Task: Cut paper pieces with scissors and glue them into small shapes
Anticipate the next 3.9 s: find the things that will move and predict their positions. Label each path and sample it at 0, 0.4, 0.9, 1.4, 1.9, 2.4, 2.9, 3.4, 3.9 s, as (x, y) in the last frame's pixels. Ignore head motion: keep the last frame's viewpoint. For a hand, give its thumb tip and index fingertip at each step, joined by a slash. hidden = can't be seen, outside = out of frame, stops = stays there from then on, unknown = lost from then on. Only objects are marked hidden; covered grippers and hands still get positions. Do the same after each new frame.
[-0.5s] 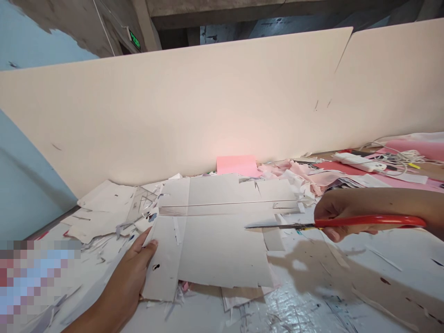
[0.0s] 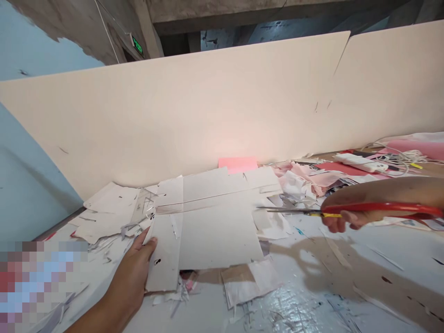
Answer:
large white cardboard sheet: (207, 222) (202, 218) (200, 216) (198, 221) (199, 221) (205, 228) (203, 226) (190, 202) (192, 206)
scissors with red and yellow handles: (325, 212) (331, 218) (345, 231) stops
small cardboard square: (261, 220) (250, 204) (250, 201) (253, 204) (252, 205) (260, 220) (256, 223) (257, 224) hidden
left hand: (158, 237)/(152, 226) (155, 239)/(148, 226) (155, 235)/(148, 225) (163, 233)/(147, 232) (160, 231)/(150, 231) (164, 233)/(152, 229) (161, 235)/(144, 230) (159, 237)/(159, 225) (165, 239)/(160, 237)

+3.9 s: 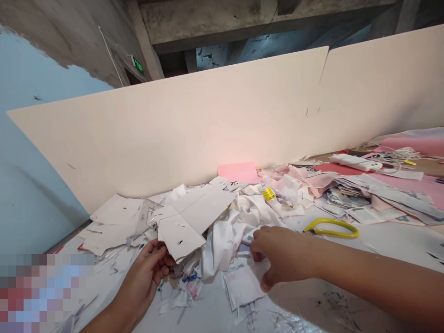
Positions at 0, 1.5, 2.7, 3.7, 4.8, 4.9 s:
small cardboard square: hidden (278, 180) (256, 197) (252, 213) (251, 217) (250, 218)
pale pink rectangular piece: (247, 283) (245, 206) (234, 222) stops
left hand: (170, 246)/(165, 245) (207, 226)/(203, 210) (247, 228)/(253, 229) (247, 231)/(255, 231) (246, 231)/(253, 238) (246, 231)/(252, 235)
right hand: (269, 291)/(260, 264) (264, 197)/(270, 185) (257, 195)/(257, 195) (254, 211)/(257, 213) (252, 213)/(264, 219) (251, 216)/(261, 220)

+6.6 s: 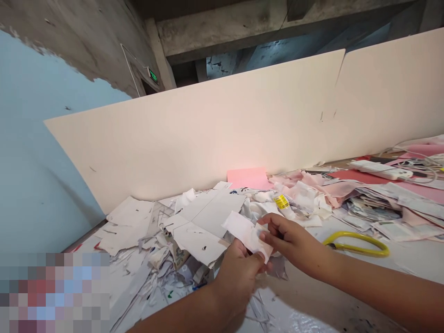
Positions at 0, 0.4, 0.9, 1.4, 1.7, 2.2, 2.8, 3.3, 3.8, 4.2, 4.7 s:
small cardboard square: (262, 231) (255, 217) (230, 185) (232, 179) (231, 181) (233, 185) (236, 181) (235, 186) stops
pale pink rectangular piece: (247, 235) (240, 221) (218, 185) (220, 178) (219, 180) stops
left hand: (266, 249)/(263, 237) (263, 235)/(259, 221) (243, 194)/(237, 190) (246, 183)/(248, 183) (243, 184)/(244, 186) (244, 189)/(244, 196) (228, 182)/(232, 179) (227, 180)/(225, 177) stops
right hand: (262, 233)/(260, 230) (258, 220)/(259, 222) (235, 183)/(236, 183) (239, 176)/(239, 177) (237, 183)/(234, 182) (236, 185)/(235, 182) (232, 186)/(236, 185) (235, 182)/(232, 185) (236, 188)/(232, 183) stops

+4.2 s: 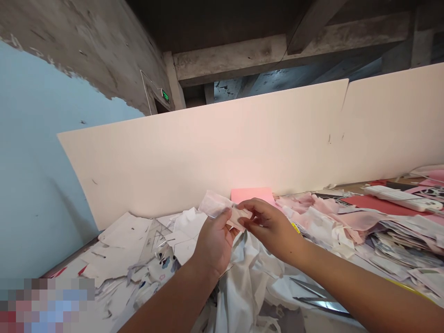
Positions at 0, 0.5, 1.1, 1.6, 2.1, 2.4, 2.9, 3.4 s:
small cardboard square: (239, 217) (240, 218) (242, 223) (242, 223) (242, 221) (242, 224) (246, 218) (249, 213)
pale pink rectangular piece: (223, 208) (224, 209) (226, 213) (227, 214) (227, 213) (227, 215) (230, 212) (235, 213)
left hand: (232, 208)/(232, 205) (233, 208)/(235, 204) (239, 217)/(242, 217) (240, 216)/(241, 215) (238, 214)/(238, 213) (239, 218)/(238, 216) (235, 212)/(232, 211) (228, 211)/(224, 213)
right hand: (244, 218)/(237, 211) (244, 215)/(237, 209) (244, 215)/(242, 218) (244, 216)/(239, 212) (242, 218)/(238, 211) (241, 219)/(238, 215) (245, 214)/(241, 208) (250, 211)/(251, 208)

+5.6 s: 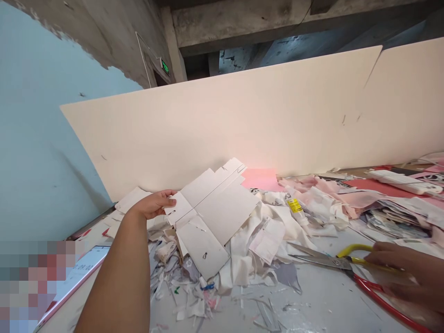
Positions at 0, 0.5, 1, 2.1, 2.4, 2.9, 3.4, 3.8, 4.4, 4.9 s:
large white cardboard sheet: (210, 213) (208, 211) (209, 205) (213, 208) (214, 209) (213, 208) (213, 208) (219, 190) (213, 192) (201, 195)
scissors with red and yellow handles: (347, 265) (329, 240) (308, 211) (279, 197) (280, 199) (280, 202) (281, 202) (281, 196) (287, 206) (304, 197)
left hand: (178, 202)/(181, 195) (177, 200)/(180, 193) (176, 197)/(180, 190) (175, 198)/(180, 189) (176, 197)/(181, 187) (176, 196)/(180, 187) (176, 196)/(182, 187) (179, 182)/(189, 181) (183, 180)/(180, 173) (175, 180)/(169, 174)

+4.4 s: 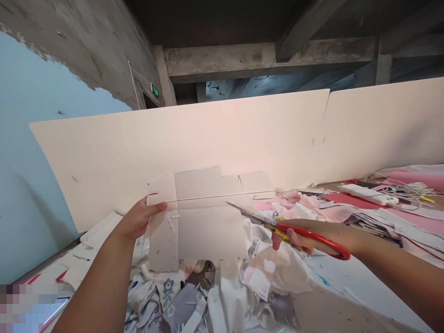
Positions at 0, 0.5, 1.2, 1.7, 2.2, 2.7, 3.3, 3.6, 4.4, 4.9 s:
large white cardboard sheet: (201, 215) (188, 219) (201, 239) (199, 240) (198, 241) (195, 248) (195, 246) (189, 234) (207, 209) (206, 220)
scissors with red and yellow handles: (276, 228) (291, 217) (291, 236) (288, 237) (285, 238) (284, 246) (280, 244) (286, 238) (269, 222) (268, 221)
left hand: (168, 203)/(165, 195) (159, 203)/(153, 197) (174, 211)/(173, 203) (173, 212)/(172, 206) (174, 213)/(172, 207) (171, 216)/(171, 211) (172, 217)/(171, 212) (163, 213)/(162, 208) (177, 203)/(174, 197) (175, 216)/(175, 203)
right hand: (281, 232)/(281, 251) (301, 221)/(296, 237) (310, 245)/(311, 255) (299, 244)/(306, 255) (293, 246)/(299, 257) (290, 255)/(308, 265) (290, 255)/(299, 264) (294, 249)/(306, 256) (268, 221)/(276, 248) (269, 220)/(283, 248)

